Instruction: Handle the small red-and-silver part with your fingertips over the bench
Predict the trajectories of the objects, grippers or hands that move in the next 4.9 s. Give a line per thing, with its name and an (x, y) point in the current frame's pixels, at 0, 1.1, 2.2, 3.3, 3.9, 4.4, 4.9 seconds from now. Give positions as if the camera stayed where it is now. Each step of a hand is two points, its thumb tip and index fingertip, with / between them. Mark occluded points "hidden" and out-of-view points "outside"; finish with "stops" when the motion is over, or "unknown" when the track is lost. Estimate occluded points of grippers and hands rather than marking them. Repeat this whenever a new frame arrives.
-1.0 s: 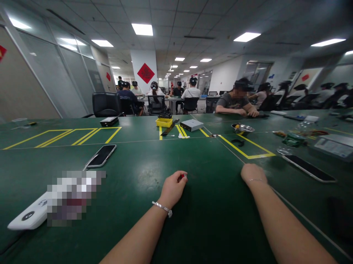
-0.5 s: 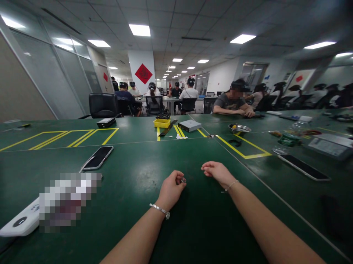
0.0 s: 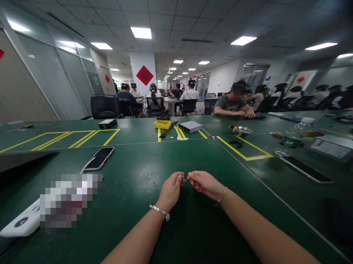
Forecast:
small dark red and silver insert: (183, 177) (181, 178) (182, 176) hidden (256, 173) hidden hidden
small orange-red plastic housing: (189, 176) (184, 176) (184, 174) hidden (251, 170) stops
left hand: (181, 177)/(185, 175) (184, 180)/(184, 177) (183, 180)/(183, 178) (180, 180)/(180, 175) (182, 180)/(180, 170) (181, 182)/(180, 171) (181, 182)/(182, 174)
right hand: (189, 174)/(190, 180) (184, 176)/(182, 176) (185, 174)/(186, 175) (252, 169)/(250, 166) (194, 179)/(190, 170) (250, 169)/(252, 170) unknown

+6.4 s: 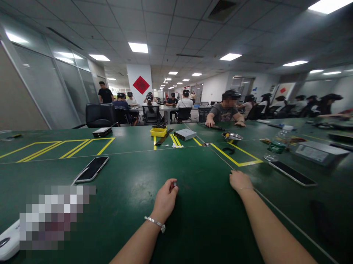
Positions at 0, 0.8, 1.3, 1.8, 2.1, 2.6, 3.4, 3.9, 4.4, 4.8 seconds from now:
small orange-red plastic housing: (214, 180) (182, 184) (184, 183) (185, 183) (185, 181) (183, 182) (184, 183) (184, 182) (183, 182) (181, 183)
left hand: (177, 187)/(177, 182) (178, 187)/(178, 184) (178, 187)/(179, 189) (178, 189)/(178, 187) (176, 186)/(178, 189) (178, 192)/(177, 188) (178, 186)/(178, 190) (177, 184)/(177, 192) (178, 187)/(177, 187) (179, 190)/(178, 186)
right hand: (233, 175)/(231, 173) (183, 186)/(182, 182) (185, 180)/(184, 183) (185, 182)/(183, 180) (185, 179)/(183, 184) (184, 181)/(182, 183) (184, 187)/(182, 183) (184, 180)/(183, 183) (184, 181)/(182, 183) (182, 183)/(182, 182)

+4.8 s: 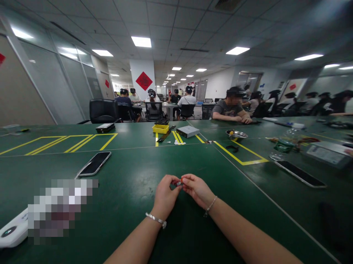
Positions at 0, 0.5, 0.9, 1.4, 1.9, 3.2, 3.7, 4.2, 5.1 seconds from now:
small dark red and silver insert: (179, 183) (175, 182) (175, 184) hidden hidden hidden hidden (193, 171) (178, 181)
small orange-red plastic housing: (181, 180) (177, 179) (177, 181) hidden hidden hidden hidden (240, 176) (204, 174)
left hand: (179, 187)/(179, 183) (176, 184)/(175, 183) (176, 184)/(175, 184) (172, 187)/(175, 176) (177, 183)/(179, 185) (178, 190)/(179, 182) (179, 190)/(180, 183) (180, 189)/(181, 186) (177, 182)/(176, 179)
right hand: (183, 180)/(183, 179) (181, 177)/(177, 180) (178, 181)/(175, 182) (230, 166)/(228, 166) (245, 172)/(244, 172) (244, 175)/(242, 176) (225, 171)/(224, 172) (195, 174)/(194, 172) (203, 176)/(202, 174)

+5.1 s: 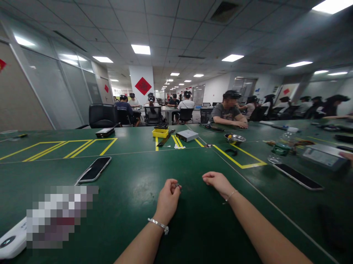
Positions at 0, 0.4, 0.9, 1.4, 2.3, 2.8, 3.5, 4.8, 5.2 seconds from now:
small dark red and silver insert: (179, 186) (181, 186) (180, 187) (179, 186) (180, 187) (181, 187) (178, 186) hidden (255, 185)
small orange-red plastic housing: (205, 178) (187, 185) (187, 185) (184, 186) (183, 186) (184, 185) (179, 184) hidden (243, 180)
left hand: (178, 187)/(177, 183) (180, 188)/(183, 187) (179, 187)/(181, 185) (179, 188)/(182, 186) (182, 188)/(182, 188) (182, 191)/(182, 188) (179, 188)/(178, 189) (177, 188)/(177, 184) (179, 187)/(179, 181)
right hand: (204, 180)/(203, 179) (186, 185)/(187, 187) (188, 181)/(186, 184) (186, 185)/(186, 185) (186, 186)/(184, 184) (185, 186)/(184, 184) (182, 185)/(178, 185) (235, 170)/(234, 169) (178, 201)/(173, 188)

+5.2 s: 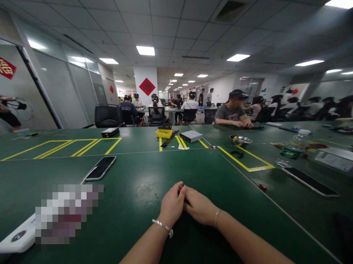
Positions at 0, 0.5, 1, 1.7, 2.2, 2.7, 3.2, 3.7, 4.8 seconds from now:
small dark red and silver insert: (265, 189) hidden hidden (219, 174) (191, 182) (177, 185) (183, 188) (183, 189) hidden
small orange-red plastic housing: (262, 187) (262, 187) (262, 187) (262, 187) (262, 187) (226, 183) (199, 180) (185, 191) (188, 188)
left hand: (184, 188)/(183, 183) (182, 188)/(183, 184) (182, 189)/(183, 185) (187, 194)/(186, 187) (186, 194)/(187, 191) (180, 187)/(181, 186) (185, 190)/(185, 189) (183, 187)/(186, 194) (186, 188)/(185, 195)
right hand: (183, 203)/(177, 190) (255, 180)/(263, 181) unknown

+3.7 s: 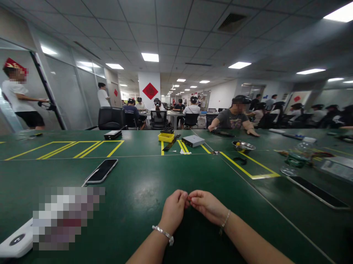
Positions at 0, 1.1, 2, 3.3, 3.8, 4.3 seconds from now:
left hand: (185, 194)/(189, 201) (188, 195)/(188, 202) (186, 198)/(186, 196) (185, 196)/(183, 195) (187, 201)/(185, 198) (186, 200)/(188, 204)
right hand: (192, 200)/(191, 197) (191, 193)/(193, 195) (190, 195)/(189, 191) (190, 194)/(185, 189) (190, 194)/(188, 191) (193, 192)/(192, 189)

